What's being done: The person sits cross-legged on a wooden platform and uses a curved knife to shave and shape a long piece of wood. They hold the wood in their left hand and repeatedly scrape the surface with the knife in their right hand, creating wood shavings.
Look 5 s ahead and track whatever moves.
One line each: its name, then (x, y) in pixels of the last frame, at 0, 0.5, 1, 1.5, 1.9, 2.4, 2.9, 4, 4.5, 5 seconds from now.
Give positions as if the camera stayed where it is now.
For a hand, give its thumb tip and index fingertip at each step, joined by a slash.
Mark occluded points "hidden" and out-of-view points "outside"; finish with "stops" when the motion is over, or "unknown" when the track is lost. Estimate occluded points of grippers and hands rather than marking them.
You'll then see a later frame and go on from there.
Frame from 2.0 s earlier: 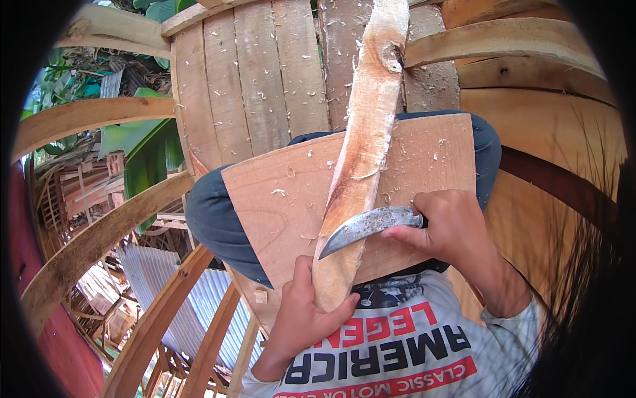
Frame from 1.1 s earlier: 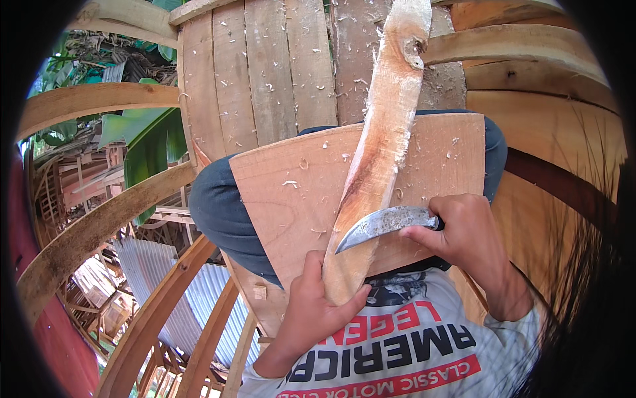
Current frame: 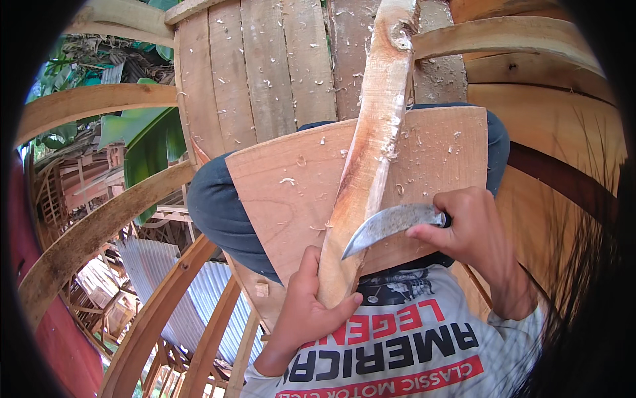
long rough piece of wood: (377, 136) (364, 134) (356, 133) (347, 143) (345, 136) (344, 150) (339, 149) (351, 138) (348, 147) (351, 145)
curved knife: (402, 217) (388, 206) (384, 155) (367, 200) (380, 154) (367, 215) (366, 200) (373, 156) (378, 167) (402, 167)
left hand: (357, 293)/(334, 261) (354, 295)/(335, 250) (347, 296)/(339, 255) (338, 300)/(339, 263) (351, 300)/(347, 273) (330, 296)/(348, 280) (331, 293)/(349, 278) (313, 292)/(349, 286) (316, 289)/(354, 285) (333, 299)/(347, 274)
right hand: (407, 232)/(445, 220) (387, 220)/(434, 201) (384, 176)/(435, 165) (372, 223)/(421, 207) (384, 178)/(437, 166) (374, 231)/(423, 214) (367, 221)/(418, 195) (379, 187)/(429, 178) (385, 181)/(436, 173) (419, 203)/(433, 194)

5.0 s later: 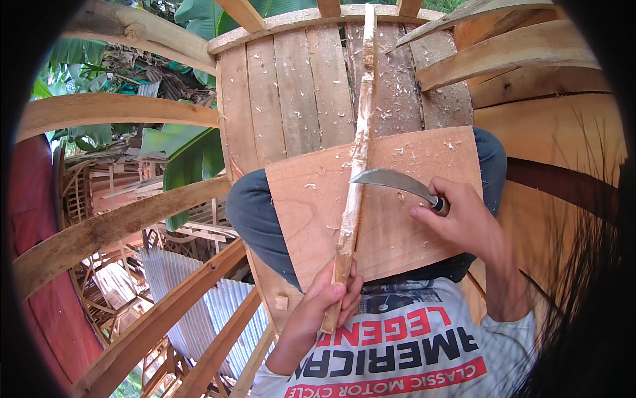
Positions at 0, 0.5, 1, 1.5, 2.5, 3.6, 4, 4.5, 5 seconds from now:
long rough piece of wood: (360, 161) (384, 148) (385, 144) (387, 147) (395, 144) (395, 148) (393, 144) stops
curved knife: (404, 182) (415, 187) (392, 215) (405, 199) (404, 217) (392, 236) (449, 183) (397, 209) (429, 157)
left hand: (340, 285)/(355, 272) (365, 280)/(337, 253) (362, 274)/(343, 249) (362, 277)/(345, 249) (355, 273)/(346, 255) (369, 286)/(361, 265) (355, 288)/(343, 269) (349, 288)/(340, 253) (350, 287)/(342, 256)
right hand: (419, 212)/(433, 206) (431, 217)/(432, 212) (411, 230)/(425, 225) (421, 205)/(445, 207) (411, 235)/(429, 231) (401, 238)/(431, 233) (450, 199)/(470, 211) (406, 224)/(434, 221) (433, 173)/(461, 180)

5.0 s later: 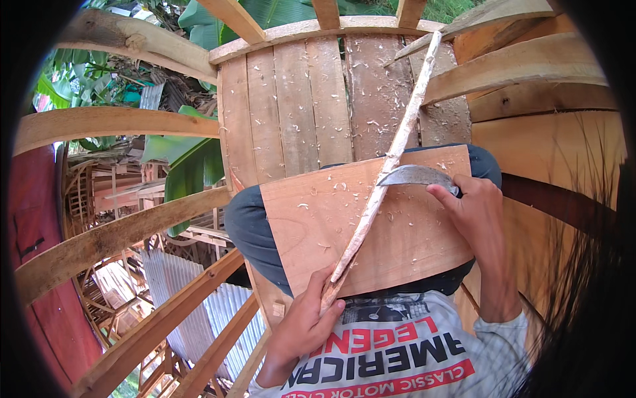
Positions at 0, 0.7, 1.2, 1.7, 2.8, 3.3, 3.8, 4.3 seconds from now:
long rough piece of wood: (392, 161) (381, 159) (379, 164) (387, 158) (376, 165) (383, 167) (374, 173) (374, 174)
curved knife: (423, 176) (415, 169) (384, 217) (404, 172) (376, 211) (390, 191) (405, 150) (397, 160)
right hand: (426, 193)/(455, 199) (416, 184)/(446, 190) (386, 231)/(424, 225) (406, 193)/(441, 198) (379, 225)/(417, 218) (392, 209)/(428, 205) (406, 169)/(444, 172) (398, 185)/(431, 184)

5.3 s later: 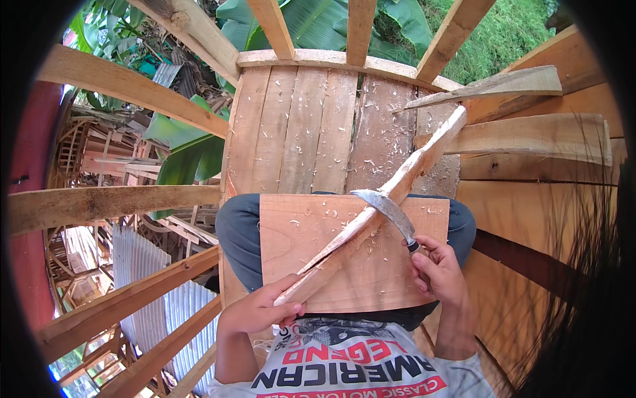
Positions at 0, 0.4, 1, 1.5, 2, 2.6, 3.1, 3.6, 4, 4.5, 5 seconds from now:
curved knife: (396, 216) (399, 218) (384, 243) (434, 211) (386, 232) (407, 215) (401, 208) (403, 208) (384, 226) (402, 207) (414, 202)
right hand: (406, 267)/(396, 254) (409, 266)/(399, 255) (413, 262)/(406, 251) (428, 257)/(426, 248) (417, 251)/(419, 244) (410, 265)/(412, 248) (409, 258)/(412, 241) (411, 256)/(413, 237) (413, 254)/(416, 239) (409, 259)/(415, 247) (421, 246)/(428, 235)

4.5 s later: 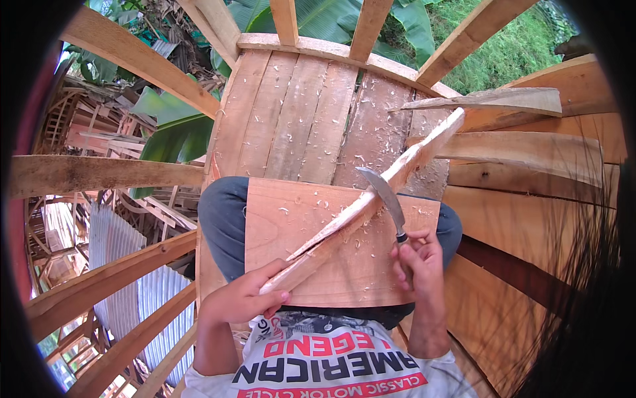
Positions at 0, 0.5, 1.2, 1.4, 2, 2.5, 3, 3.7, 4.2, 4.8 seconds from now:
long rough piece of wood: (375, 196) (373, 197) (376, 195) (376, 196) (371, 197) (375, 196) (384, 202) (378, 206) (379, 199) (384, 205)
curved knife: (393, 204) (405, 200) (372, 223) (364, 228) (391, 204) (382, 210) (362, 256) (388, 242) (428, 212) (383, 241)
right hand: (396, 256)/(402, 244) (409, 244)/(416, 234) (394, 260)/(399, 248) (392, 256)/(397, 244) (397, 248)/(404, 238) (384, 255)/(394, 241) (371, 278)/(387, 278) (397, 261)/(413, 271) (428, 238)/(440, 254) (390, 256)/(412, 268)

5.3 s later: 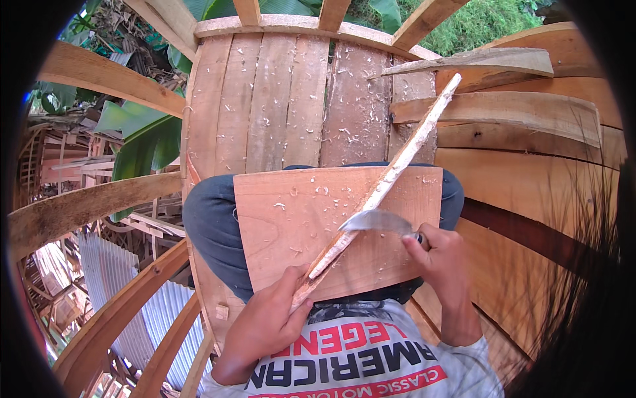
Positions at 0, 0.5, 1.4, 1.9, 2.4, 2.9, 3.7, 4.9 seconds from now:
long rough piece of wood: (385, 185) (381, 181) (381, 176) (382, 178) (378, 180) (377, 180) (418, 122) (389, 99)
curved knife: (390, 222) (389, 212) (391, 199) (390, 194) (373, 220) (406, 177) (405, 211) (411, 164)
left hand: (309, 302)/(304, 270) (312, 301)/(307, 268) (307, 304)/(303, 273) (308, 303)/(305, 272) (307, 303)/(303, 278) (307, 302)/(303, 279) (326, 277)/(304, 239) (330, 293)/(310, 264)
right hand: (402, 237)/(423, 245) (401, 225)/(422, 232) (400, 221)/(423, 232) (402, 211)/(424, 222) (387, 235)/(410, 240) (414, 199)/(434, 213) (387, 230)/(381, 215) (434, 179)/(438, 188)

